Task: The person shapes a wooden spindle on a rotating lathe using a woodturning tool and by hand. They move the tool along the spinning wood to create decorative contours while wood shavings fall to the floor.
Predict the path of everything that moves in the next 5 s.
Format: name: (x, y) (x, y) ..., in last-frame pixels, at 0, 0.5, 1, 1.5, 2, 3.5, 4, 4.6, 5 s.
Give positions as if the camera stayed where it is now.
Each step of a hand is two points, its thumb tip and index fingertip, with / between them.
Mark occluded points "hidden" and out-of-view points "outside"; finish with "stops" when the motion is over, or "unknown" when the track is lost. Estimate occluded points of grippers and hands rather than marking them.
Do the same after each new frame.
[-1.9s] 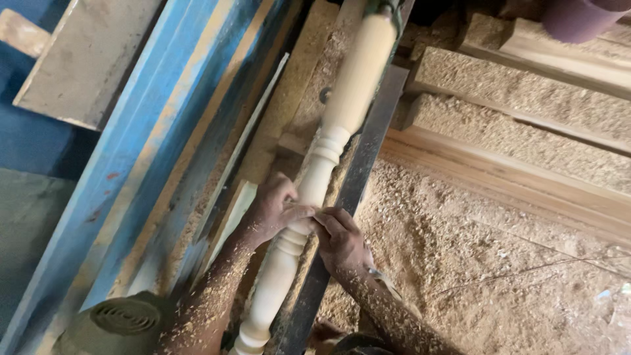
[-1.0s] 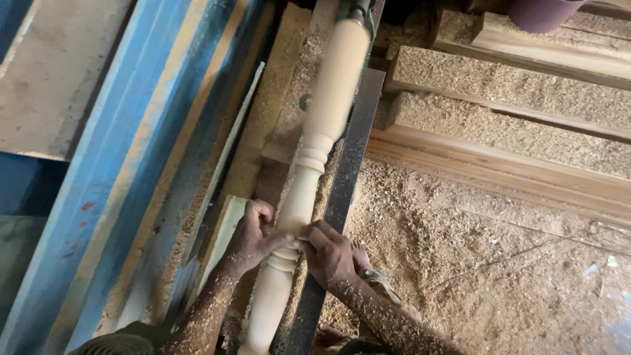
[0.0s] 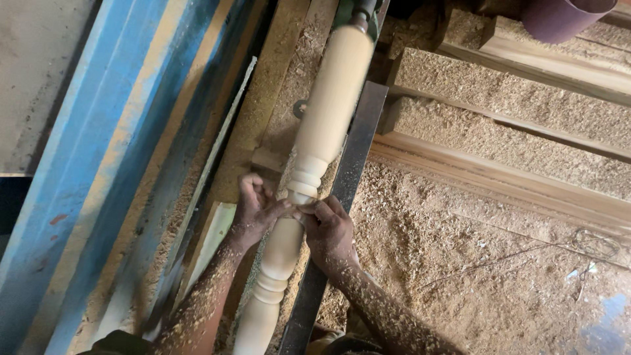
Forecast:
pale folded sandpaper strip: (299, 208) (299, 222) (297, 225) (302, 211) (298, 212) (311, 258) (295, 230) (297, 196) (296, 189)
left hand: (285, 204)/(261, 182) (288, 215)/(260, 191) (287, 219)/(259, 191) (288, 204)/(265, 183) (283, 210)/(261, 186) (291, 260)/(282, 265) (285, 229)/(277, 228) (291, 187)/(293, 180) (283, 193)/(275, 188)
right hand: (299, 214)/(303, 209) (295, 225)/(304, 221) (299, 230)/(304, 227) (305, 216)/(308, 210) (302, 211)/(301, 211) (348, 268)/(356, 269) (300, 240)/(294, 228) (309, 211)/(299, 190) (307, 202)/(300, 188)

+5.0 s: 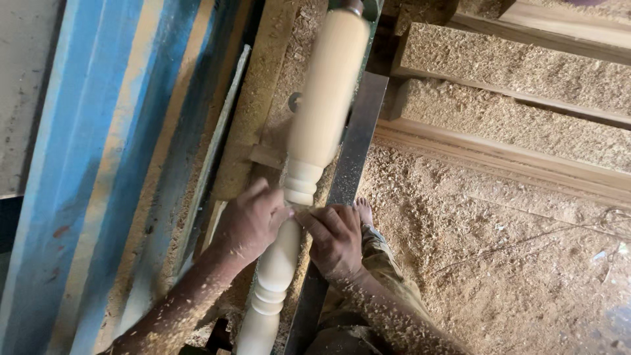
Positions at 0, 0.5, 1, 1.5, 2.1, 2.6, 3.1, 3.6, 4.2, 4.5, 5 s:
pale folded sandpaper strip: (298, 210) (300, 210) (299, 208) (300, 213) (299, 208) (297, 219) (316, 257) (338, 273) (333, 233) (365, 246) (417, 274)
left hand: (286, 212)/(276, 208) (289, 215)/(282, 207) (289, 214)/(277, 209) (289, 215)/(276, 212) (291, 210)/(273, 212) (292, 220)/(275, 220) (281, 276)/(276, 273) (311, 274)/(315, 274) (280, 274)/(288, 261) (343, 311)/(342, 281) (362, 251)/(377, 246)
right hand: (308, 225)/(301, 213) (309, 224)/(302, 211) (315, 227)/(304, 213) (313, 231)/(303, 216) (316, 227)/(302, 213) (316, 239)/(303, 222) (354, 232)/(348, 222) (372, 239)/(386, 226) (379, 209)/(370, 214) (366, 216)/(347, 226) (385, 260)/(376, 268)

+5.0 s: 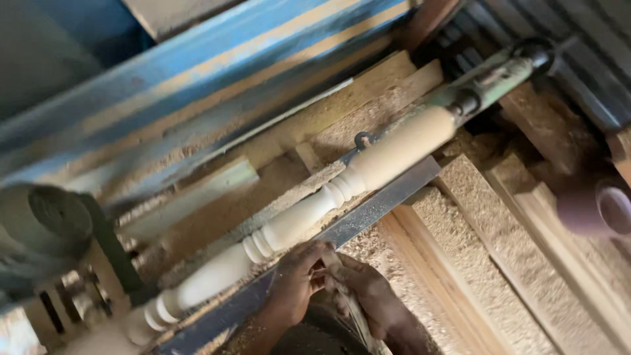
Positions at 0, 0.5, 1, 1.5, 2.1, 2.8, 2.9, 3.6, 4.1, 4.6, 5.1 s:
pale folded sandpaper strip: (345, 291) (342, 253) (342, 249) (344, 250) (342, 250) (341, 254) (341, 256) (340, 255) (342, 256) (334, 258) (329, 267)
left hand: (318, 245)/(330, 252) (331, 246)/(337, 234) (336, 245)/(341, 231) (340, 243)/(347, 231) (332, 241)/(342, 227) (334, 249)/(341, 230) (332, 250)/(339, 232) (333, 248)/(340, 230) (333, 246)/(342, 234) (329, 253)/(335, 235) (321, 264)/(328, 247)
right hand: (334, 261)/(319, 264) (336, 227)/(324, 233) (333, 226)/(323, 236) (338, 231)/(328, 241) (335, 227)/(328, 244) (333, 231)/(330, 248) (332, 230)/(329, 248) (330, 230)/(329, 247) (340, 230)/(328, 236) (324, 233)/(325, 252) (319, 243)/(319, 261)

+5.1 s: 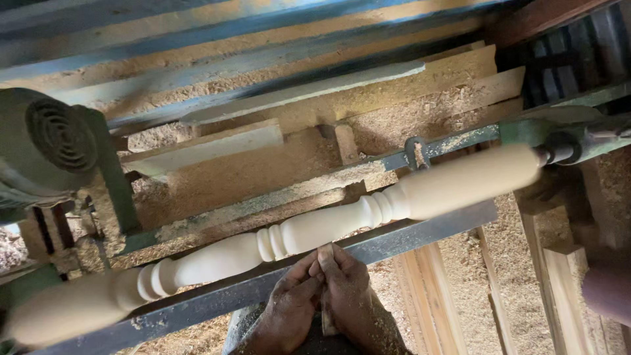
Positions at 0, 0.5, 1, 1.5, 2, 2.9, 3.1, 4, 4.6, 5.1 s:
pale folded sandpaper strip: (325, 281) (316, 283) (296, 239) (283, 191) (298, 171) (291, 173) (285, 170) (275, 182) (293, 168) (296, 181)
left hand: (318, 274)/(330, 256) (302, 291)/(314, 286) (273, 218)/(272, 215) (285, 174)/(285, 134) (300, 160)/(299, 135) (290, 165)/(289, 152) (287, 167)/(283, 152) (275, 165)/(272, 154) (284, 146)/(280, 133) (295, 163)/(311, 115)
right hand: (324, 252)/(317, 271) (313, 278)/(303, 287) (332, 269)/(321, 254) (292, 214)/(291, 203) (295, 197)/(307, 185) (289, 206)/(301, 187) (280, 205)/(291, 186) (291, 206)/(283, 184) (290, 220)/(321, 206) (311, 214)/(316, 215)

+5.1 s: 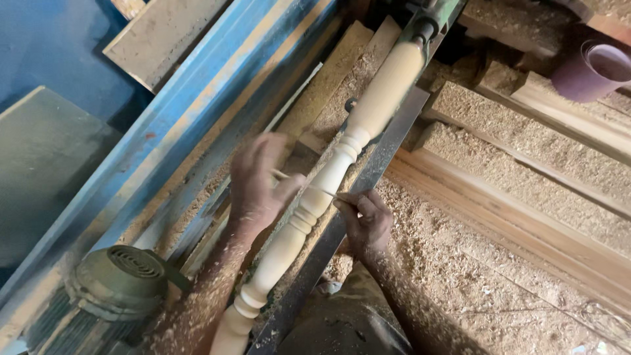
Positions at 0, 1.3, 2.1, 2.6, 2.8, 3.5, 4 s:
pale folded sandpaper strip: (311, 187) (302, 214) (319, 186) (329, 162) (323, 162) (322, 172) (319, 171)
left hand: (299, 177)/(280, 145) (300, 205)/(287, 196) (315, 174)/(301, 170) (323, 158)/(309, 150) (308, 147)/(320, 148) (299, 176)/(310, 166) (303, 177)/(311, 166)
right hand: (340, 200)/(343, 198) (311, 221)/(307, 209) (329, 186)/(324, 177) (341, 166)/(345, 155) (346, 163)/(341, 158) (340, 172)/(337, 166) (335, 174)/(331, 159)

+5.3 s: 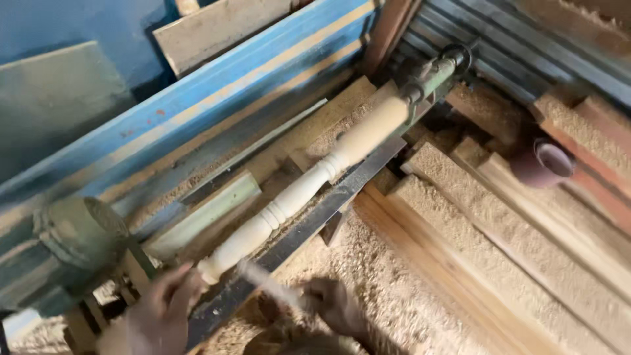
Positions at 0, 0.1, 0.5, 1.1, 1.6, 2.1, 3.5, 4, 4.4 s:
pale folded sandpaper strip: (271, 284) (270, 324) (275, 348) outside outside outside hidden hidden hidden
brown sandpaper strip: hidden hidden hidden outside outside outside (341, 132) (345, 114) (345, 118)
left hand: (190, 282)/(185, 274) (188, 339)/(196, 320) outside outside outside outside (323, 155)/(333, 155) (317, 148)/(326, 144) (320, 149)/(332, 148)
right hand: (301, 298)/(298, 294) (301, 334)/(299, 332) (287, 348)/(292, 345) outside outside outside (343, 164)/(341, 159) (340, 156)/(336, 150) (338, 159)/(340, 148)

